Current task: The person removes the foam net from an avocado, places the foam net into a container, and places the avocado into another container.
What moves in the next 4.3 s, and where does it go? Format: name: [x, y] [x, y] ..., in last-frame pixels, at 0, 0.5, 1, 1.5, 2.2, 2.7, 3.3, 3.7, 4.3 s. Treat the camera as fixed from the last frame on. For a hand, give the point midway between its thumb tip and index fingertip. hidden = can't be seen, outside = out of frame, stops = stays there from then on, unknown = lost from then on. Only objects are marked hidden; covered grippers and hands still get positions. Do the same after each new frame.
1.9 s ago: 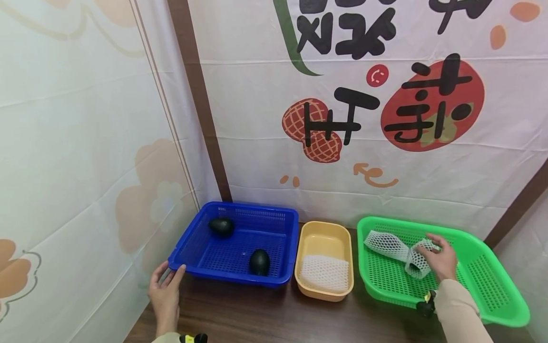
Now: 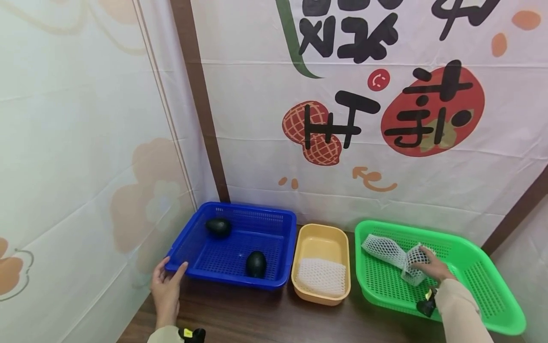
white foam net: [415, 265] [416, 269] [417, 272] [417, 273] [416, 274] [418, 274] [425, 269] [430, 271] [441, 271]
dark green avocado: [415, 265] [416, 269] [417, 272] [417, 274] [416, 275] [418, 274] [425, 270] [430, 272] [440, 272]
right hand: [404, 254] [405, 258] [409, 260] [407, 264] [405, 265] [405, 267] [413, 262] [418, 264] [427, 267]

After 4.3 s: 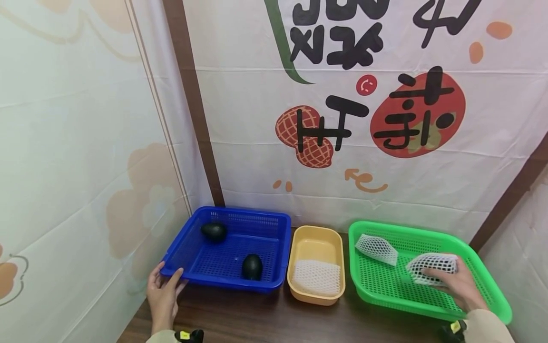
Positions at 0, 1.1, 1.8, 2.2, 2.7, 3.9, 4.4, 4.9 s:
white foam net: [431, 268] [417, 270] [410, 268] [408, 269] [402, 270] [390, 277] [384, 281] [373, 284]
dark green avocado: [430, 269] [417, 270] [410, 268] [408, 270] [402, 270] [390, 277] [383, 281] [372, 284]
left hand: [164, 263] [164, 263] [163, 265] [162, 264] [153, 267] [190, 264] [212, 268] [224, 272]
right hand: [417, 264] [404, 264] [397, 261] [395, 262] [391, 262] [379, 271] [374, 276] [363, 279]

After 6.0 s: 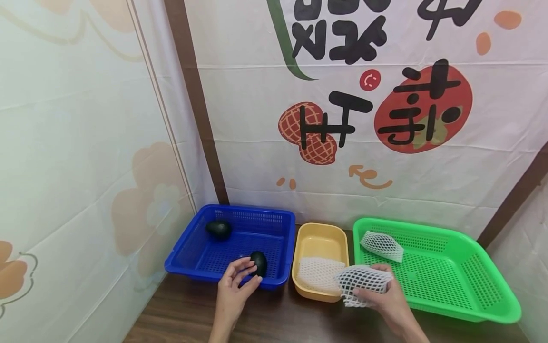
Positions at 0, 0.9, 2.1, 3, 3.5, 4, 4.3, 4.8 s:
white foam net: [362, 285] [350, 289] [330, 295] [321, 301] [316, 302] [318, 301] [322, 296] [319, 294]
dark green avocado: [361, 285] [348, 289] [329, 297] [317, 302] [311, 303] [306, 301] [298, 296] [293, 292]
left hand: [245, 268] [259, 273] [286, 295] [287, 294] [297, 301] [295, 297] [289, 292] [283, 288]
right hand: [352, 281] [340, 284] [327, 281] [316, 289] [312, 290] [314, 289] [323, 284] [328, 282]

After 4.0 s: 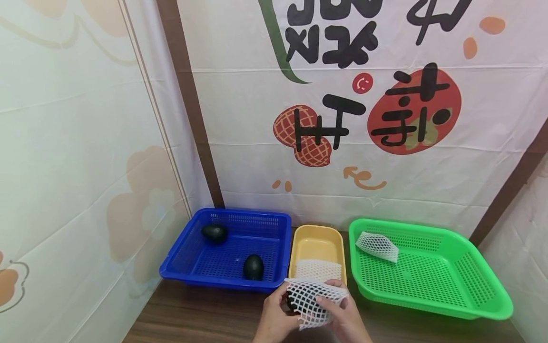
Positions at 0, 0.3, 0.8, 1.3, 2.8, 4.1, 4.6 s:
white foam net: [315, 302] [319, 297] [316, 295] [326, 267] [323, 239] [319, 250] [319, 250]
dark green avocado: [302, 301] [295, 296] [289, 292] [269, 278] [225, 256] [234, 241] [234, 241]
left hand: [292, 299] [286, 294] [280, 290] [257, 276] [219, 254] [217, 252] [213, 252]
right hand: [311, 290] [320, 286] [325, 283] [338, 265] [325, 236] stops

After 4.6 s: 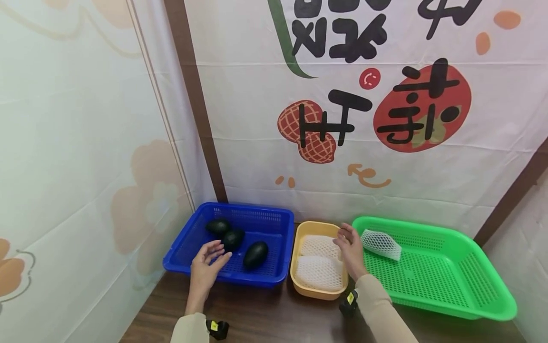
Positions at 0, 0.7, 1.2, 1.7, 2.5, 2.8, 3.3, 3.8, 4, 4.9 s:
left hand: [215, 247] [193, 247] [178, 249] [165, 254] [158, 256] [153, 257] [161, 259] [164, 257] stops
right hand: [328, 231] [354, 217] [370, 218] [378, 217] [385, 227] [383, 233] [376, 238] [369, 239] [367, 240] [365, 239]

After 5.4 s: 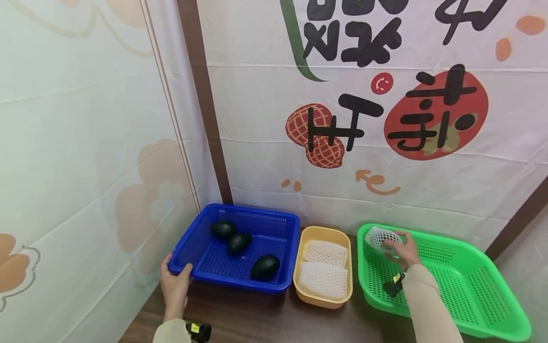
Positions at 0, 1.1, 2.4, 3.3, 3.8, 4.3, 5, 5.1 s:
avocado in white foam net: [384, 241] [386, 236] [381, 254] [370, 266] [362, 273] [353, 282] [342, 285] [340, 285]
left hand: [168, 259] [167, 245] [196, 242] [222, 250] [239, 260] [250, 265] [262, 272] [265, 273]
right hand: [376, 237] [379, 232] [376, 253] [363, 265] [356, 273] [348, 282] [337, 284] [335, 284]

